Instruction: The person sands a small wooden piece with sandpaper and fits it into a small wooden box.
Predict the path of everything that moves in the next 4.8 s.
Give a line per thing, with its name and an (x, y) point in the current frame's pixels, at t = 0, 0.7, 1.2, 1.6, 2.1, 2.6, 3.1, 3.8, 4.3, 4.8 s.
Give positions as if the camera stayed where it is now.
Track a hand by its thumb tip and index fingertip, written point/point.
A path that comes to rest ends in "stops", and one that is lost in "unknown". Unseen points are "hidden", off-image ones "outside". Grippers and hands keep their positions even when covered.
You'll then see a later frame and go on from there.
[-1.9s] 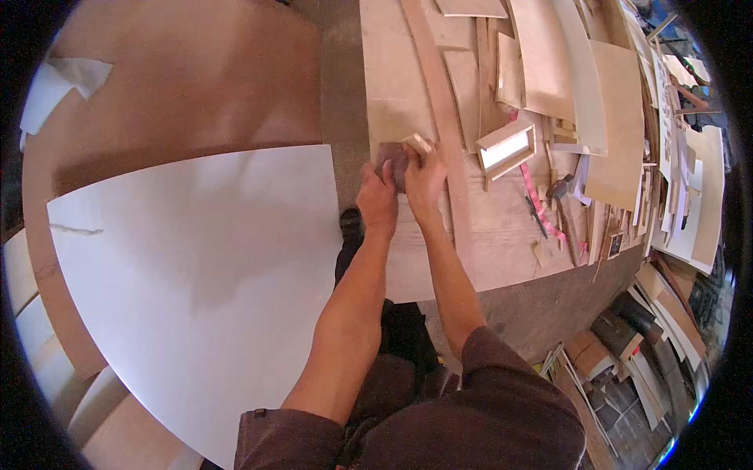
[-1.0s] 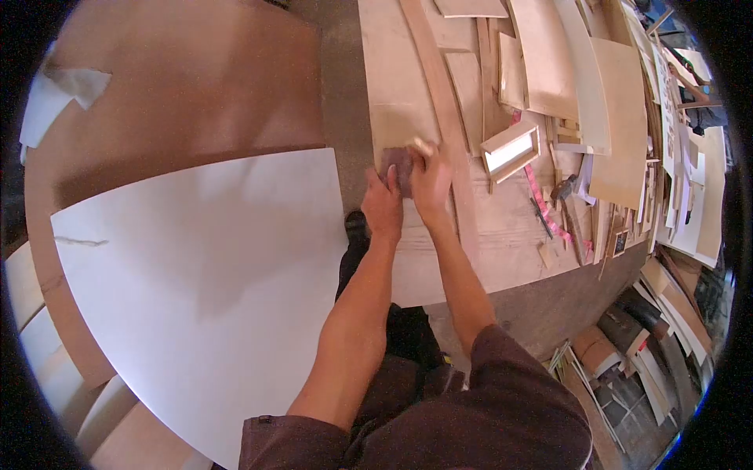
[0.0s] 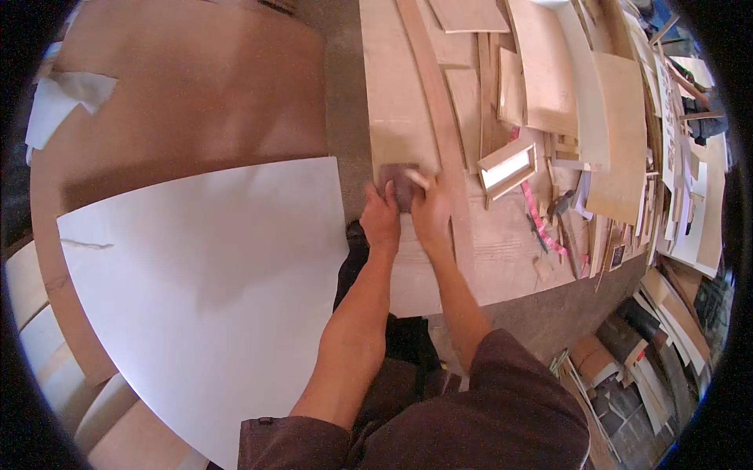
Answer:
small rectangular wooden piece: (418, 179) (422, 189) (441, 177) (418, 180) (418, 173) (531, 272) (607, 325) (657, 280) (693, 274) (680, 294)
purple-brown sandpaper sheet: (399, 184) (401, 185) (403, 187) (397, 185) (395, 181) (413, 199) stops
left hand: (391, 181)/(377, 190) (390, 183)/(375, 188) (391, 184)/(374, 188) (390, 184)/(375, 185) (389, 184)/(374, 188) (400, 208)/(378, 186) (436, 230)/(421, 204) (645, 289)/(637, 267) (694, 294)/(696, 267) (666, 297)/(669, 272)
right hand: (417, 188)/(415, 172) (420, 196)/(416, 184) (439, 185)/(439, 176) (421, 190)/(415, 177) (414, 185)/(419, 178) (536, 269)/(518, 261) (607, 332)/(597, 306) (659, 300)/(640, 290) (697, 274)/(682, 283) (692, 302)/(679, 307)

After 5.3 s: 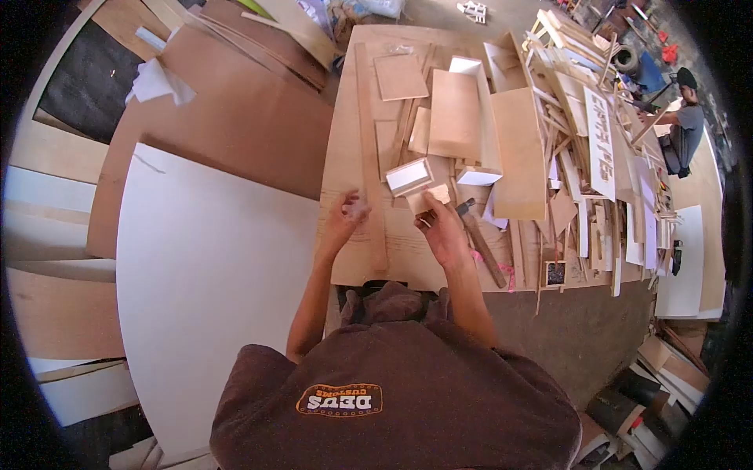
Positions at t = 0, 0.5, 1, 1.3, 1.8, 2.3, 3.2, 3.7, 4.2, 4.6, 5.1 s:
small rectangular wooden piece: (428, 199) (400, 220) (322, 183) (314, 175) (364, 177) (357, 191) (352, 210) (318, 200) (335, 218) (348, 224) (364, 222)
purple-brown sandpaper sheet: (356, 211) (367, 204) (322, 185) (313, 184) (344, 175) (354, 174) (313, 177) (315, 210) (332, 221) (345, 242) (350, 239)
left hand: (369, 209)/(358, 191) (365, 203)/(360, 190) (275, 158)/(313, 164) (262, 158)/(304, 168) (282, 183)/(323, 166) (315, 173)/(326, 173) (264, 172)/(248, 131) (275, 213)/(290, 169) (303, 213)/(312, 187) (330, 222)/(342, 207) (339, 213)/(348, 197)
right hand: (429, 195)/(426, 195) (397, 221)/(399, 221) (308, 188)/(318, 172) (294, 171)/(303, 159) (338, 165)/(343, 167) (333, 178)/(339, 175) (325, 200)/(332, 185) (291, 195)/(300, 182) (316, 218)/(322, 211) (335, 226)/(343, 223) (355, 222)/(360, 212)

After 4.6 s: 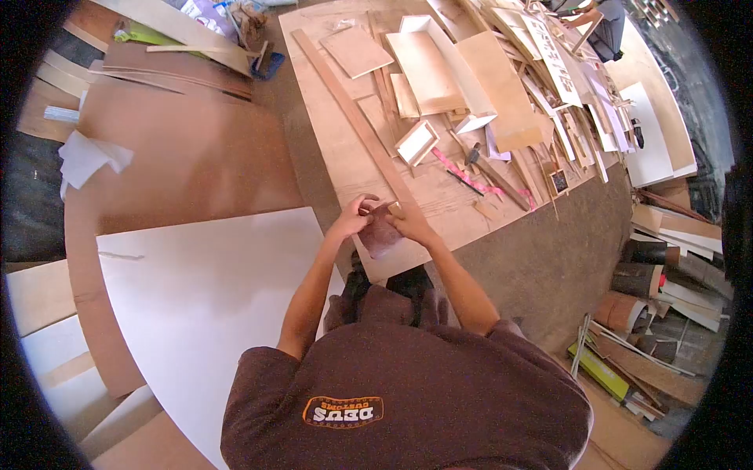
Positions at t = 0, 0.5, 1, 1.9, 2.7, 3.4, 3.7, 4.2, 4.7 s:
small rectangular wooden piece: (395, 210) (390, 204) (394, 206) (390, 180) (379, 204) (378, 192) (378, 192) (384, 195) (388, 203)
purple-brown sandpaper sheet: (380, 231) (373, 220) (377, 218) (381, 214) stops
left hand: (372, 217)/(377, 197) (364, 205)/(368, 186) (368, 211)/(371, 190) (380, 222)/(368, 203) stops
right hand: (384, 218)/(388, 212) (382, 208)/(381, 196) (386, 213)/(385, 201) (384, 177)/(384, 166) (385, 208)/(378, 200) (382, 205)/(376, 194) (385, 205)/(378, 194) (386, 200)/(382, 193) (391, 207)/(386, 196)

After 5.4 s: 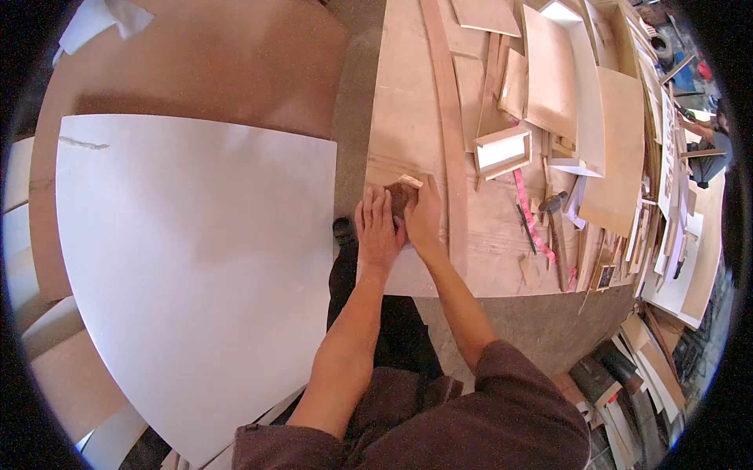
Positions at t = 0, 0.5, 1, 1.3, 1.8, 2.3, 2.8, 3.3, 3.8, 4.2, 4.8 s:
small rectangular wooden piece: (411, 182) (412, 190) (420, 186) (412, 196) (420, 195) (425, 196) (399, 204) (419, 200) (526, 248) (609, 303) (680, 342)
purple-brown sandpaper sheet: (400, 202) (402, 212) (405, 212) (401, 210) (405, 212) (410, 216) (399, 214) (406, 214) (426, 221) (427, 238) (427, 238)
left hand: (396, 219)/(385, 191) (398, 220)/(387, 193) (395, 220)/(386, 192) (396, 218)/(385, 189) (396, 221)/(386, 191) (395, 222)/(386, 191) (392, 220)/(382, 189) (393, 220)/(383, 190) (411, 219)/(405, 191) (486, 237)/(487, 187) (662, 346)/(678, 272)
right hand: (416, 203)/(412, 186) (419, 199)/(411, 187) (419, 206)/(415, 186) (411, 205)/(409, 190) (418, 208)/(415, 192) (433, 201)/(423, 189) (410, 206)/(401, 196) (428, 206)/(421, 195) (512, 250)/(501, 253) (606, 313)/(584, 293) (681, 367)/(658, 333)

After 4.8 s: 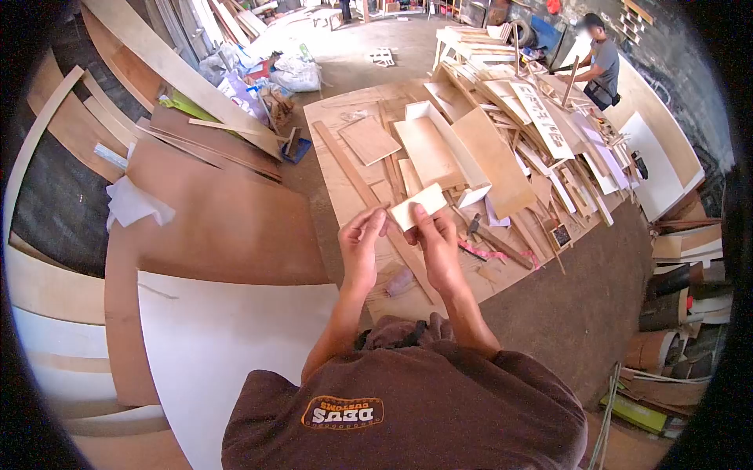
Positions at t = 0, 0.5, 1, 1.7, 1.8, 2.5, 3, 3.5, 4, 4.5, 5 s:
small rectangular wooden piece: (418, 207) (423, 220) (395, 232) (387, 248) (389, 249) (393, 263) (410, 277) (418, 275) (465, 288) (443, 287) (398, 280)
left hand: (379, 213)/(386, 202) (396, 228)/(389, 214) (356, 241)/(349, 227) (373, 252)/(371, 241) (374, 256)/(372, 246) (370, 266)/(367, 259) (391, 275)/(393, 260) (394, 277)/(395, 270) (432, 296)/(426, 292) (394, 281)/(400, 267) (389, 285)/(398, 265)
right hand: (415, 209)/(406, 213) (415, 226)/(407, 231) (386, 237)/(383, 237) (387, 263)/(392, 250) (391, 261)/(394, 244) (391, 264)/(390, 264) (406, 286)/(403, 270) (429, 276)/(439, 251) (461, 287)/(459, 276) (444, 285)/(448, 280) (398, 283)/(398, 275)

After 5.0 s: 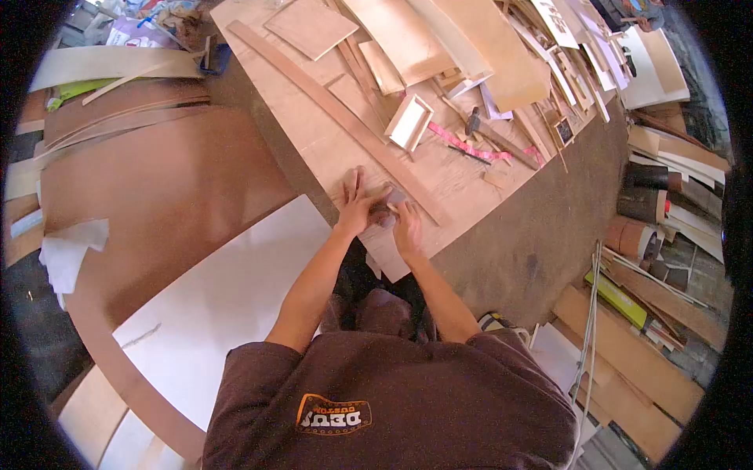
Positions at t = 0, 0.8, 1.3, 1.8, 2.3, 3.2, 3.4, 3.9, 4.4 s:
small rectangular wooden piece: (395, 209) (390, 211) (397, 216) (398, 221) (404, 212) (512, 224) (547, 257) (566, 272) (522, 203)
left hand: (383, 214)/(389, 188) (383, 217)/(390, 186) (384, 223)/(391, 186) (380, 218)/(390, 186) (384, 223)/(392, 187) (493, 239)/(494, 200) (536, 283)/(548, 241) (565, 296)/(582, 276) (500, 220)/(496, 210)
right hand: (396, 213)/(393, 204) (392, 215)/(391, 202) (397, 216)/(397, 206) (400, 221)/(403, 204) (405, 211)/(407, 206) (519, 223)/(510, 205) (561, 257)/(549, 232) (546, 270)/(529, 248) (519, 209)/(529, 184)

